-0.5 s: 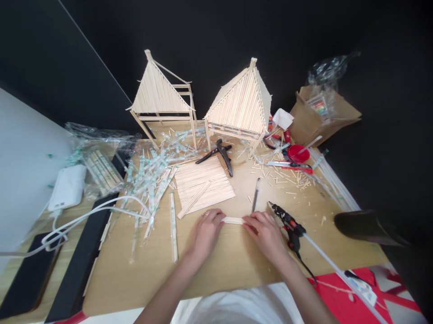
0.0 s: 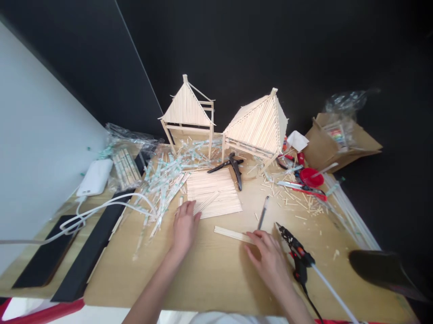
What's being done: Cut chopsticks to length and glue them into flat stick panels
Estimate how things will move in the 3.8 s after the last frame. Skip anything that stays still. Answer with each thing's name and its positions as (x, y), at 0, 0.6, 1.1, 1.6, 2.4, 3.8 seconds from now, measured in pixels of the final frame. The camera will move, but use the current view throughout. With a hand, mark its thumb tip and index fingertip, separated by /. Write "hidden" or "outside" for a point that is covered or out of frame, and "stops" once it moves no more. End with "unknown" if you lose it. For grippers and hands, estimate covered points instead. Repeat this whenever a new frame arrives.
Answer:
narrow strip of bare chopsticks: (202, 206) (186, 245) (173, 252) stops
wrapped chopstick pair: hidden hidden hidden (173, 190) (206, 224) (219, 234)
left hand: (197, 212)/(197, 203) (189, 247)/(188, 244) (175, 211)/(178, 205) (172, 188)/(170, 185) (191, 214)/(193, 209) (220, 231)/(216, 222)
right hand: (250, 245)/(247, 235) (245, 247)/(239, 239) (240, 250)/(234, 245) (231, 253)/(230, 256) (210, 254)/(212, 264) (220, 257)/(216, 265)

